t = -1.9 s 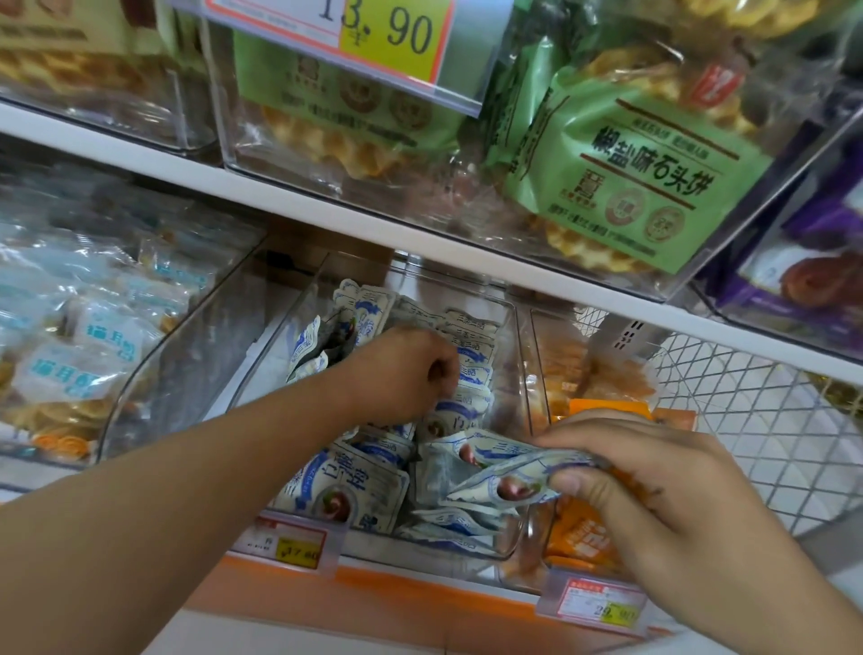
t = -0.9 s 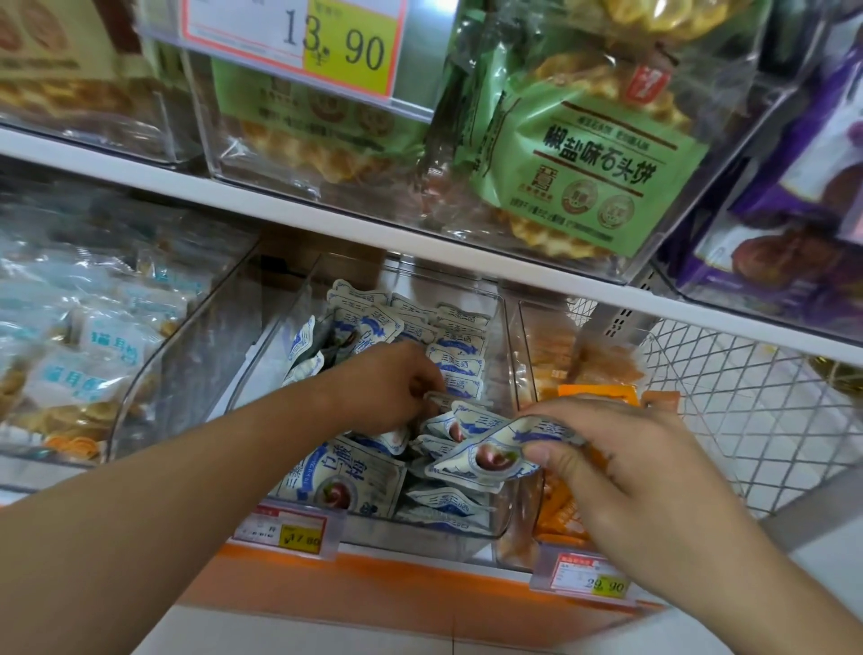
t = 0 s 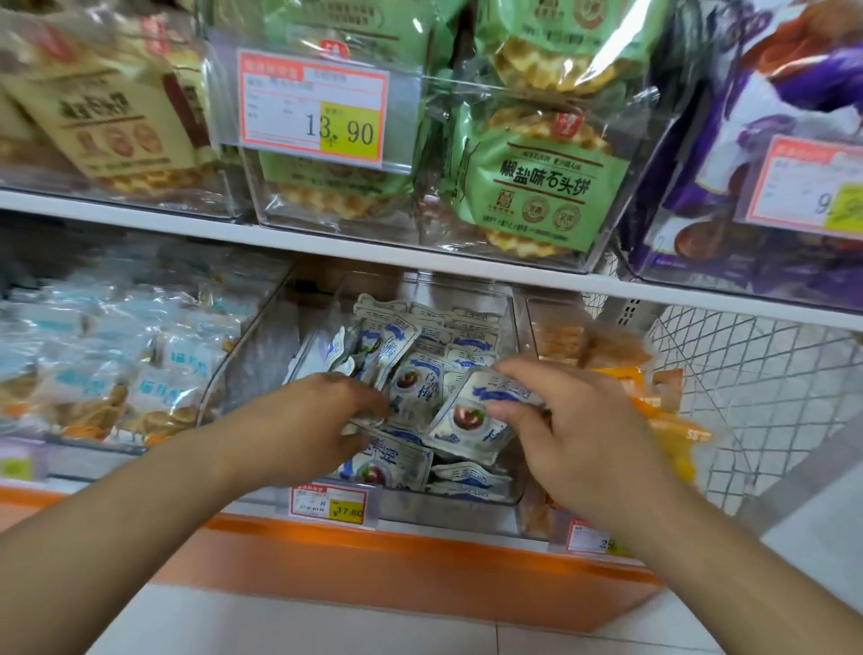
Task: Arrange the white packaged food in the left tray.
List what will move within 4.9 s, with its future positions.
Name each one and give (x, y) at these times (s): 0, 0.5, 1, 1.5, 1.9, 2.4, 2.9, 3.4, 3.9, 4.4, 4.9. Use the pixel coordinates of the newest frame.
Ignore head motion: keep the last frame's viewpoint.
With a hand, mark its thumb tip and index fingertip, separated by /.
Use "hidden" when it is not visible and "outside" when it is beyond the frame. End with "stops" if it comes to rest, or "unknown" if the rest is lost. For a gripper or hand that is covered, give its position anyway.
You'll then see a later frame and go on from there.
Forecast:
white and blue plum packet: (479, 416) (479, 434) (476, 441) (460, 439) stops
white and blue plum packet: (384, 462) (394, 464) (398, 462) (383, 404) (393, 404) (359, 416) (374, 443) (367, 438) stops
white and blue plum packet: (415, 388) (415, 388) (415, 388) (415, 388) (415, 388) (415, 388) (415, 388) (415, 388) (432, 362) (375, 399) (351, 450)
left hand: (373, 434)/(398, 404) (379, 445)/(414, 426) (374, 451)/(405, 428) (382, 379)/(382, 385) (367, 375)/(374, 376) (345, 387)/(358, 384) (380, 433)/(391, 418) (329, 400)/(335, 335) (345, 372)/(352, 324) (379, 408)/(379, 377) (371, 419)/(378, 374)
right hand: (497, 396)/(490, 364) (486, 433)/(499, 424) (469, 440)/(476, 424) (456, 425)/(449, 382) (443, 395)/(450, 384) (448, 399)/(442, 384) (437, 397)/(430, 380) (387, 334)/(399, 315) (458, 339)/(456, 314) (442, 384)/(434, 339) (412, 367)/(418, 336)

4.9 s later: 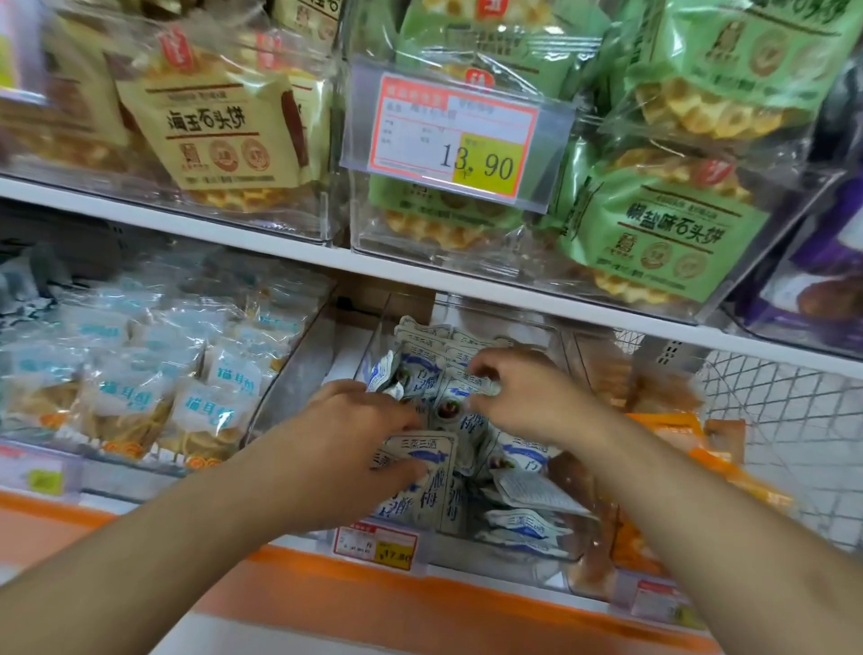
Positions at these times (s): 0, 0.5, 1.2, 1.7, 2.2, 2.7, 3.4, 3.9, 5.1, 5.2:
white and blue plum packet: (399, 486) (399, 490) (388, 490) (375, 486) stops
white and blue plum packet: (462, 402) (458, 400) (480, 380) (393, 361) (388, 384) (392, 383) (398, 386) stops
left hand: (434, 458)/(434, 407) (435, 454)/(448, 401) (439, 446)/(428, 364) (383, 392)/(384, 384) (387, 403)/(385, 378) (392, 403)/(390, 384) (391, 407)/(392, 384) (396, 410)/(394, 391) (403, 414)/(412, 384) (400, 414)/(409, 384)
right hand: (463, 399)/(467, 366) (485, 418)/(486, 404) (488, 369)/(488, 354) (469, 393)/(454, 368) (473, 421)/(463, 420) (460, 426)/(459, 423) (461, 411)/(466, 373) (460, 414)/(468, 355) (460, 429)/(447, 377) (461, 424)/(453, 389)

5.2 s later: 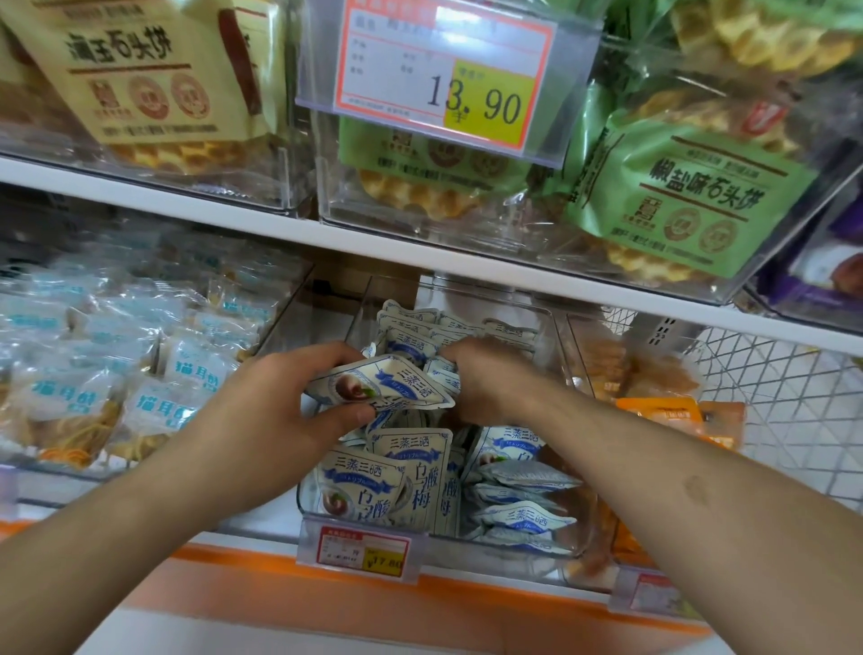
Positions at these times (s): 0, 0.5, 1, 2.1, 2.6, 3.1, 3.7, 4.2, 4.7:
white and blue plum packet: (417, 470) (417, 470) (417, 470) (417, 470) (431, 511) (426, 516) (415, 519) (429, 526) (429, 526)
white and blue plum packet: (360, 488) (360, 488) (360, 488) (413, 490) (390, 496) (362, 504) (356, 509) (362, 510) (379, 497)
white and blue plum packet: (380, 385) (383, 390) (382, 393) (566, 448) (542, 465) (518, 472) (518, 472) (518, 472) hidden
left hand: (385, 409)/(395, 377) (379, 413)/(380, 391) (380, 413)/(378, 393) (429, 469)/(435, 445) (448, 497)/(461, 497) (406, 505)/(423, 486) (389, 526)/(443, 474) (401, 524)/(449, 487) (401, 480)/(415, 462)
right hand: (450, 414)/(441, 377) (454, 394)/(432, 360) (464, 393)/(417, 342) (572, 431)/(563, 420) (560, 443)/(542, 449) (452, 437)/(439, 426) (438, 481)/(459, 456) (450, 412)/(470, 402) (438, 425)/(432, 427)

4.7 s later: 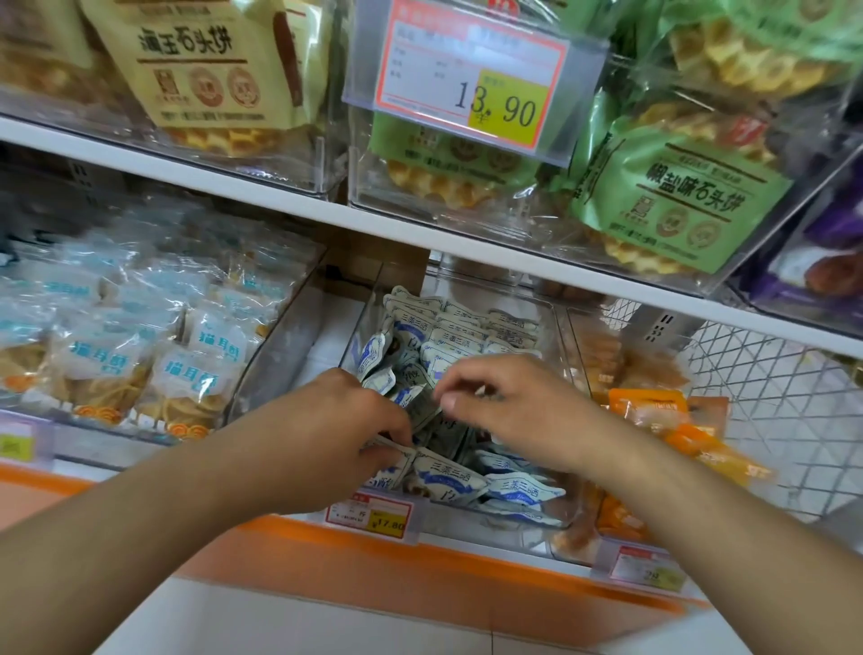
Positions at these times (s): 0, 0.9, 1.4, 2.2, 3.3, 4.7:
white and blue plum packet: (445, 479) (455, 458) (446, 471) stops
white and blue plum packet: (386, 463) (389, 456) (436, 464) (380, 460) stops
bunch of white and blue plum packets: (380, 365) (380, 365) (380, 365) (383, 377) (382, 381) (324, 378)
left hand: (406, 448)/(419, 434) (393, 434)/(413, 424) (446, 440)/(461, 420) (365, 392)/(370, 318) (362, 379)/(348, 343) (312, 316)/(350, 358)
right hand: (441, 401)/(436, 403) (462, 413)/(454, 393) (520, 494)/(511, 482) (413, 387)/(409, 341) (430, 395)/(418, 350) (360, 407)/(371, 420)

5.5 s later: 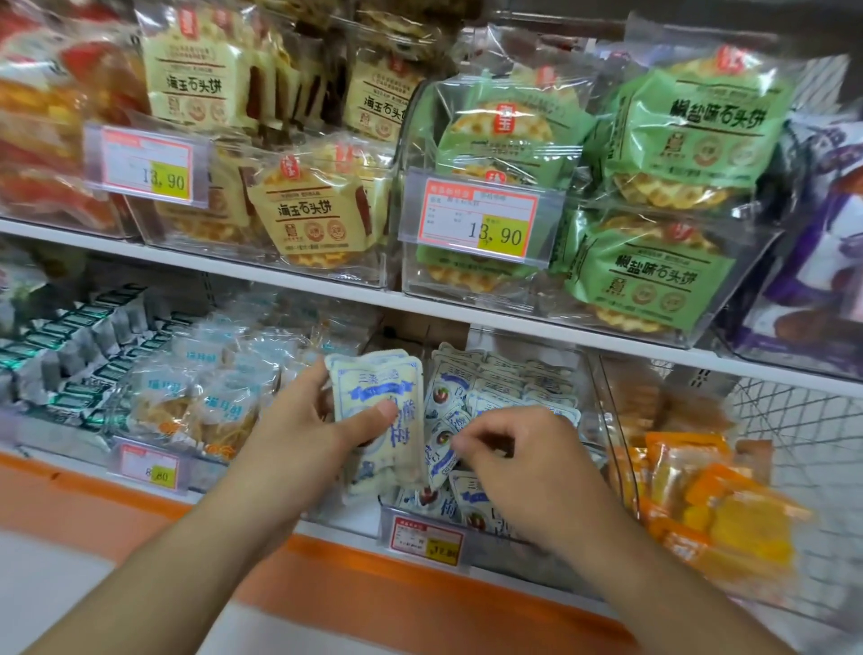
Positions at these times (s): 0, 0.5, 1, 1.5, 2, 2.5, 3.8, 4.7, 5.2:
bunch of white and blue plum packets: (378, 419) (344, 413) (336, 408) (363, 427) (345, 424) (331, 404) stops
white and blue plum packet: (445, 446) (431, 449) (447, 410) (428, 450) (370, 427) (351, 407) stops
left hand: (393, 407)/(381, 379) (362, 400)/(352, 369) (351, 386)/(343, 365) (388, 398)/(387, 381) (385, 429)/(367, 383) (361, 404)/(342, 371) stops
right hand: (453, 435)/(451, 455) (430, 443)/(477, 437) (462, 399)/(452, 382) (456, 421)/(453, 399) (459, 395)/(445, 378) (442, 458)/(418, 403) (438, 402)/(451, 342) (448, 402)/(449, 375) (438, 448)/(425, 435)

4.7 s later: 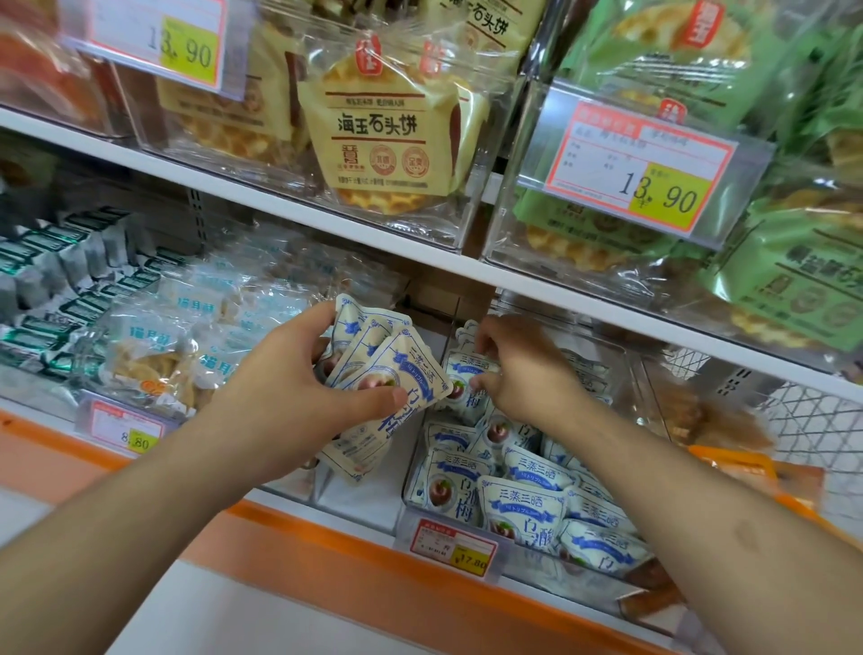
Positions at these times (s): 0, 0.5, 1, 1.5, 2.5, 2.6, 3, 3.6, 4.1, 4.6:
bunch of white and blue plum packets: (372, 385) (370, 384) (371, 383) (374, 384) (375, 385) (377, 385) (377, 387) (418, 392) (367, 369) (366, 373)
white and blue plum packet: (392, 392) (392, 390) (392, 389) (395, 389) (397, 390) (400, 391) (400, 393) (445, 388) (387, 366) (387, 372)
white and blue plum packet: (450, 436) (443, 434) (459, 400) (466, 395) (463, 416) (463, 416) (463, 416) hidden hidden hidden
left hand: (408, 394)/(389, 344) (408, 393)/(386, 342) (412, 394)/(387, 343) (410, 395)/(392, 343) (414, 397)/(393, 342) (418, 399)/(394, 342) (420, 399)/(395, 344) (456, 404)/(432, 342) (403, 370)/(378, 321) (400, 376)/(373, 324)
right hand: (476, 388)/(482, 359) (459, 437)/(444, 420) (480, 368)/(484, 363) (474, 383)/(487, 374) (504, 399)/(516, 373) (504, 421)/(522, 406) (493, 404)/(493, 404) (461, 414)/(480, 369) (442, 490)/(431, 446) (452, 495)/(432, 441)

